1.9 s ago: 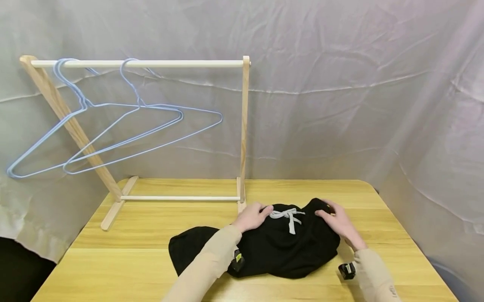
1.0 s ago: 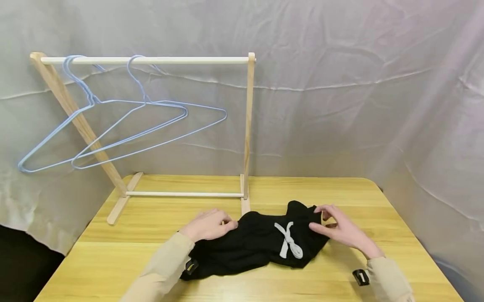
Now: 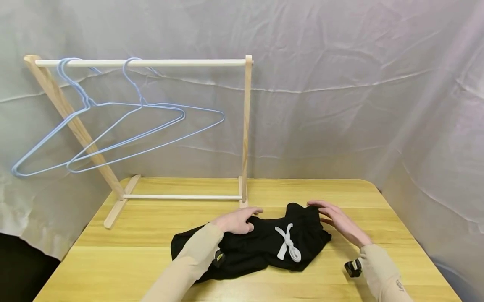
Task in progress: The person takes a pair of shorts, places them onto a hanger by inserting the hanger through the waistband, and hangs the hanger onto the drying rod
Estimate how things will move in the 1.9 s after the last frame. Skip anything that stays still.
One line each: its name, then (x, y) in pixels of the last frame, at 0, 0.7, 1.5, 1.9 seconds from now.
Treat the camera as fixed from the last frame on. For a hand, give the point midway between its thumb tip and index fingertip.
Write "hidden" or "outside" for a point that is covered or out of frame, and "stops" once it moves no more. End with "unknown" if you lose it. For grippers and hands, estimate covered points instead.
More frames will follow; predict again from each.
black shorts with white drawstring: (259, 242) (259, 243) (265, 232) hidden
left hand: (259, 218) (254, 229) (242, 196) unknown
right hand: (315, 205) (317, 218) (332, 191) unknown

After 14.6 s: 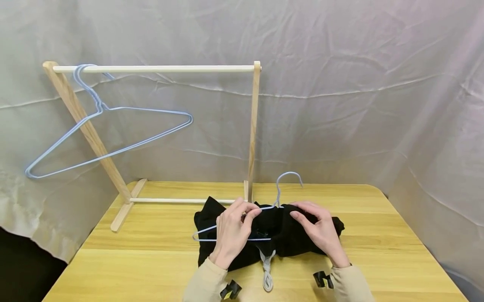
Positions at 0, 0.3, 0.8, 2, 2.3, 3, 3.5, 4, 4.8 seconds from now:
black shorts with white drawstring: (268, 237) (268, 236) (270, 234) (271, 235) (270, 234) (269, 230) (266, 222) (266, 224) (266, 227)
light blue wire hanger: (278, 206) (279, 207) (296, 192) (298, 192) (299, 191) (301, 190) (313, 186) (309, 193) (299, 200)
left hand: (262, 212) (262, 211) (251, 209) (218, 243) (218, 242) (220, 224) (212, 192) (207, 194) (213, 195)
right hand: (293, 211) (293, 211) (308, 201) (310, 201) unknown

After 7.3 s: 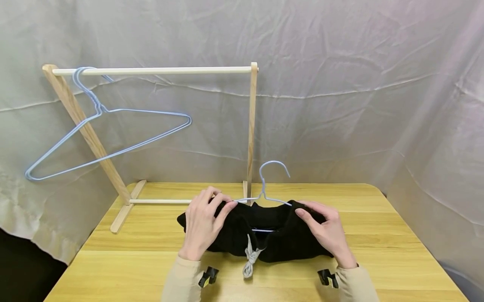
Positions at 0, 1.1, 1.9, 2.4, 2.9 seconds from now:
black shorts with white drawstring: (261, 232) (260, 228) (255, 226) (249, 224) (240, 221)
light blue wire hanger: (262, 197) (255, 190) (253, 185) (243, 181) (228, 175)
left hand: (235, 204) (227, 199) (216, 196) (205, 191) (193, 189)
right hand: (299, 209) (312, 205) (307, 205) (289, 178) (263, 147)

